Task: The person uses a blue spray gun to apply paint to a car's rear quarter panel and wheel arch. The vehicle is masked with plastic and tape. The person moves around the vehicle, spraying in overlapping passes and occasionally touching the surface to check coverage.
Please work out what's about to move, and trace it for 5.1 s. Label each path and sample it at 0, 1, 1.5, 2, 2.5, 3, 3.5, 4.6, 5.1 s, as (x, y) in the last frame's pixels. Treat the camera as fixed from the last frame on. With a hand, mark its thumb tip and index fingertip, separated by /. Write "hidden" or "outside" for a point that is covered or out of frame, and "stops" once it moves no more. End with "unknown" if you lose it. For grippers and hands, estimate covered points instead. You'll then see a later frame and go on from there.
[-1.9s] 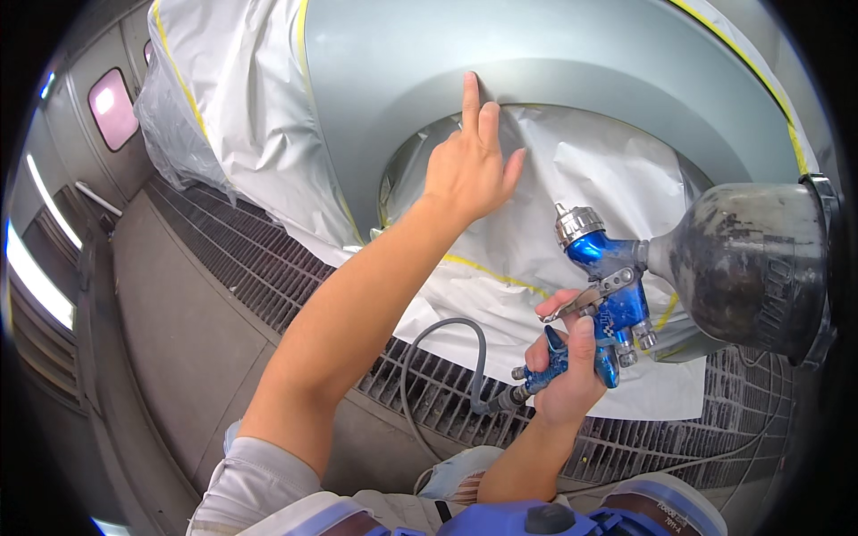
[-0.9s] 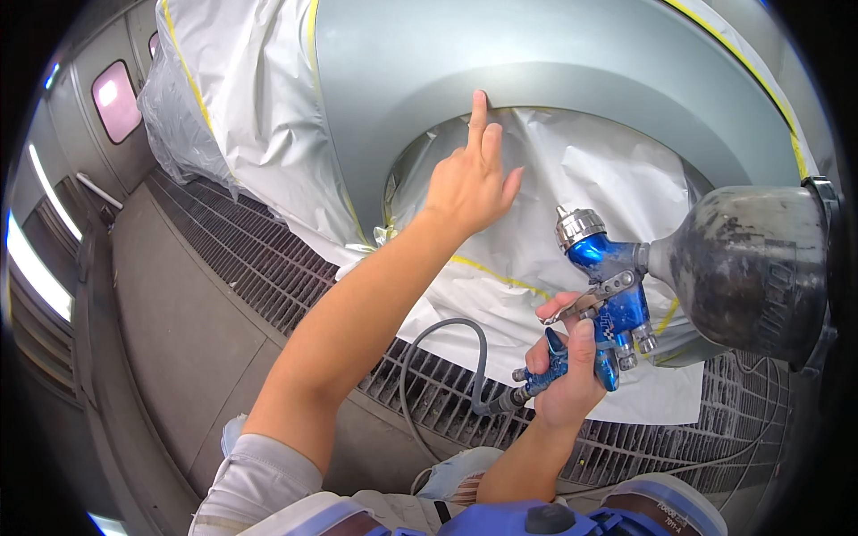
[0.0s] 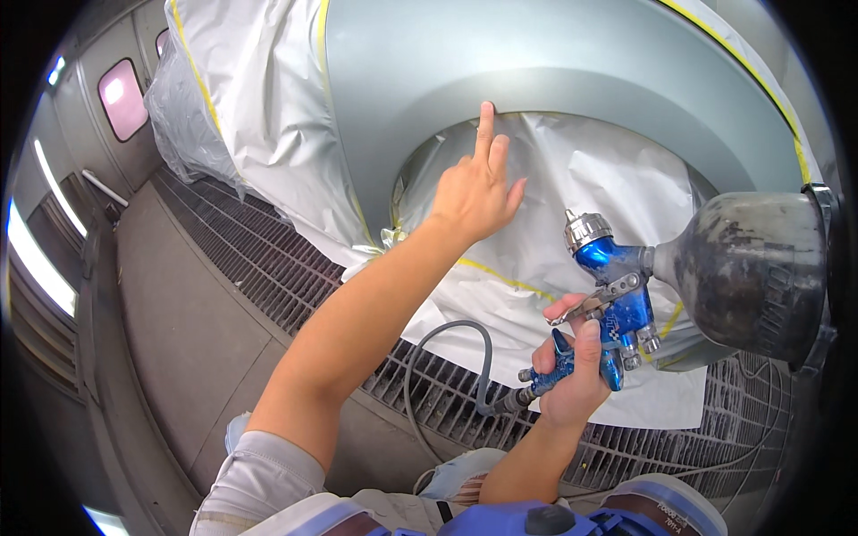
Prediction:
gray air hose: (453, 323) (452, 326) (453, 324) (461, 324) (467, 322) (475, 324) (479, 324) (480, 314) (477, 311)
left hand: (517, 183)/(498, 142) (463, 141)/(429, 112) (471, 158)/(444, 126) (473, 173)/(450, 140) (513, 182)/(495, 146) (510, 171)/(490, 135) (515, 141)/(486, 78) (515, 176)/(489, 114) (509, 157)/(476, 97)

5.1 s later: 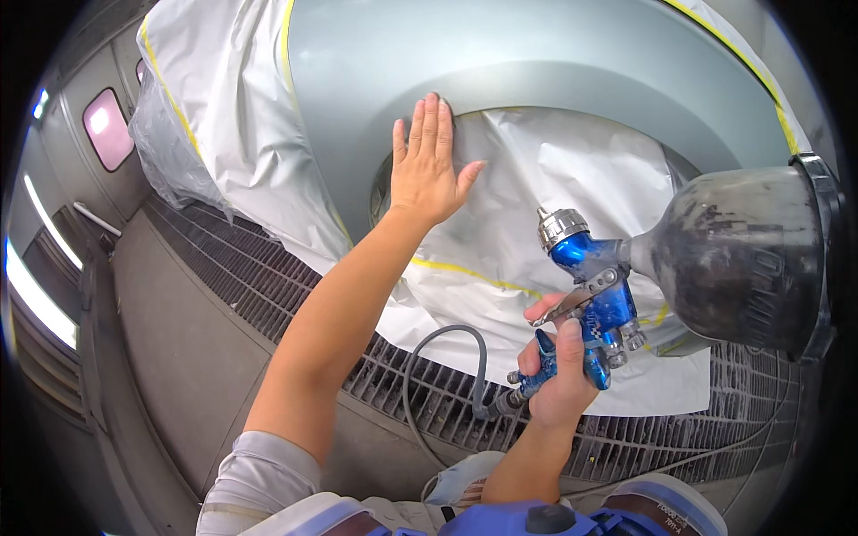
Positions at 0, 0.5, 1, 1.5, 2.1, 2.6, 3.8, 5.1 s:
blue spray gun with paint cup: (611, 265) (609, 265) (607, 264) (594, 258) (485, 384) (513, 417) (491, 380) (265, 141)
gray air hose: (450, 327) (448, 327) (443, 324) (417, 313) (334, 356) (325, 361) (316, 377) (267, 360)
left hand: (479, 163)/(440, 105) (520, 165)/(475, 100) (498, 175)/(460, 112) (484, 222)/(458, 155) (437, 212)/(445, 226) (402, 487)/(426, 496) (381, 466)/(390, 472) (313, 438)/(322, 442)
right hand: (572, 319)/(558, 301) (571, 316)/(556, 301) (570, 315)/(555, 299) (558, 308)/(543, 291) (413, 443)/(436, 413) (430, 473)/(451, 419) (430, 438)/(413, 409) (239, 237)/(255, 239)

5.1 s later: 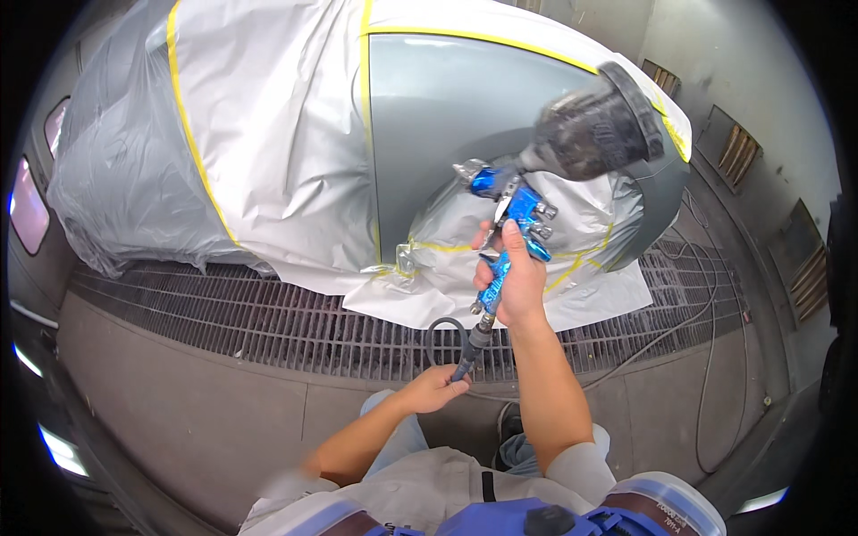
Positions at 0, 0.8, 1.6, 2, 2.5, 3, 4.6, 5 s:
blue spray gun with paint cup: (520, 177) (578, 175) (664, 242) (681, 218) (663, 233) (716, 249) (718, 166) (716, 211)
gray air hose: (450, 323) (466, 323) (506, 364) (543, 364) (531, 373) (563, 366) (598, 347) (553, 366)
left hand: (466, 382)/(466, 385) (474, 357)/(470, 364) (487, 374)/(481, 370) (515, 373)/(513, 366) (504, 382)/(504, 374) (539, 377)/(534, 371) (561, 361)/(556, 356) (525, 374)/(522, 367)
right hand: (513, 223)/(489, 228) (558, 206)/(535, 211) (635, 262)/(616, 261) (671, 228)/(654, 233) (649, 256)/(630, 258) (704, 257)/(691, 260) (714, 180)/(699, 188) (706, 225)/(690, 232)

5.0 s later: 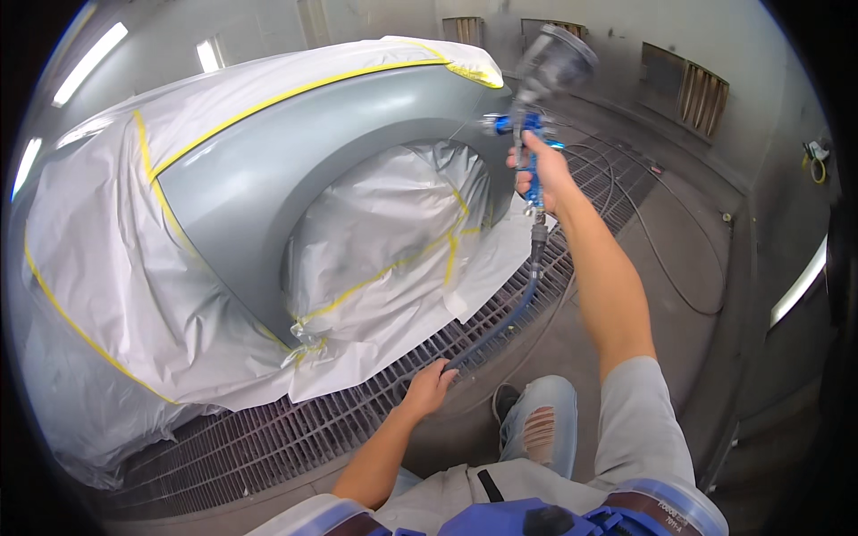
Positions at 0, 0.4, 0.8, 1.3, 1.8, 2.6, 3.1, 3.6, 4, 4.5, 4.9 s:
blue spray gun with paint cup: (528, 115) (563, 242) (523, 310) (520, 280) (589, 176) (588, 161) (575, 158) (553, 165) (546, 185) (592, 158) (578, 157)
gray air hose: (463, 356) (430, 416) (394, 400) (433, 353) (481, 302) (479, 300) (461, 315) (442, 337) (460, 308) (495, 290) (466, 313)
left hand: (454, 373)/(450, 368) (425, 409)/(427, 395) (474, 397)/(478, 386) (489, 355)/(507, 357) (501, 375)/(500, 387) (516, 377)/(499, 375) (504, 367)/(486, 364) (514, 365)/(496, 364) (505, 370)/(488, 363) stops
right hand: (526, 134)/(514, 153) (544, 276)/(525, 269) (496, 348)/(488, 336) (514, 317)/(503, 310) (584, 201)/(573, 200) (582, 186)/(572, 189) (575, 184)/(561, 190) (559, 192)/(542, 202) (560, 209)/(536, 220) (590, 181)/(579, 186) (584, 181)/(569, 190)

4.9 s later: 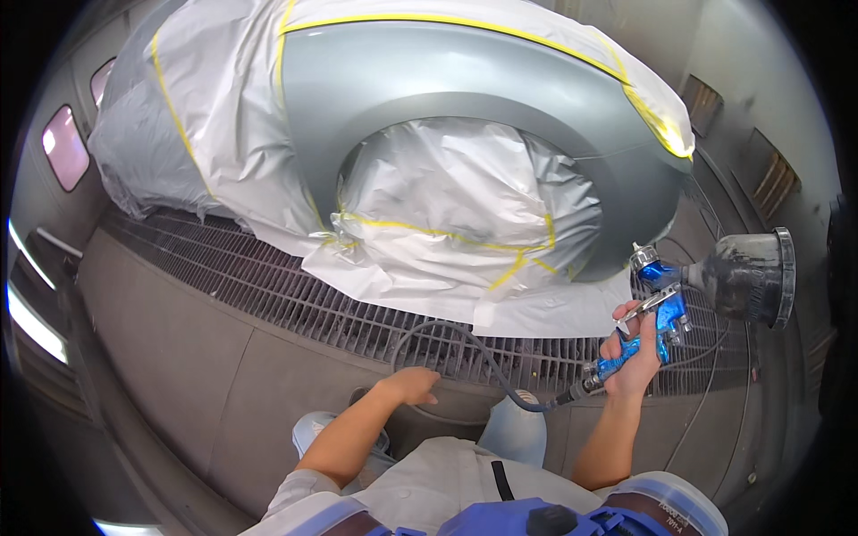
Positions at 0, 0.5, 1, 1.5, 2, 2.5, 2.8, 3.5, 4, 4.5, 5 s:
blue spray gun with paint cup: (673, 281) (627, 249) (625, 239) (655, 248) (694, 277) (699, 288) (672, 270) (565, 246) (559, 249) (509, 280) (477, 293)
gray air hose: (437, 322) (418, 320) (418, 320) (424, 320) (454, 328) (459, 331) (439, 327) (397, 314) (400, 313) (396, 315) (389, 313)
right hand: (654, 313)/(633, 308) (606, 293)/(579, 284) (606, 283)/(578, 275) (636, 284)/(613, 278) (671, 301)/(654, 294) (676, 309)/(662, 299) (647, 301)/(630, 293) (551, 291)/(531, 288) (547, 294)/(529, 293) (502, 321)/(492, 319) (468, 332)/(464, 328)

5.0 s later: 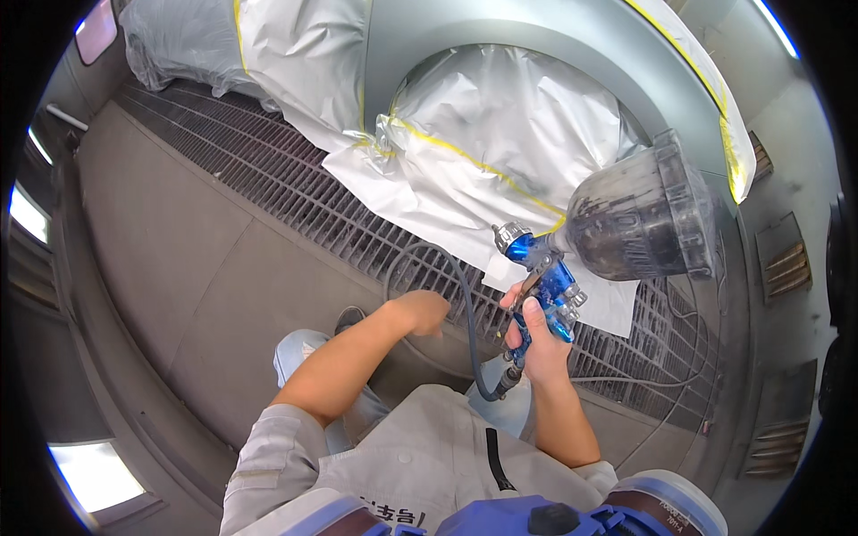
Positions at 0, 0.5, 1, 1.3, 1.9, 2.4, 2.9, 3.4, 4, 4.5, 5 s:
blue spray gun with paint cup: (550, 257) (553, 261) (565, 262) (575, 256) (551, 244) (595, 233) (664, 284) (674, 302) (671, 293) (669, 285) (648, 254)
gray air hose: (426, 244) (427, 245) (426, 246) (401, 253) (378, 272) (418, 236) (478, 244) (479, 253) (475, 252) (471, 243) (442, 236)
left hand: (438, 335)/(433, 318) (438, 335)/(434, 319) (459, 336)/(452, 327) (456, 340)/(451, 328) (480, 345)/(487, 331) (454, 337)/(459, 315) (448, 344)/(467, 307) (444, 347)/(450, 330) (453, 332)/(443, 323) (451, 340)/(449, 325) (449, 336)/(450, 319)
right hand: (530, 298)/(520, 290) (535, 298)/(523, 289) (545, 302)/(534, 293) (557, 297)/(541, 291) (544, 290)/(530, 282) (574, 277)/(554, 260) (640, 310)/(617, 293) (648, 323)/(630, 307) unknown

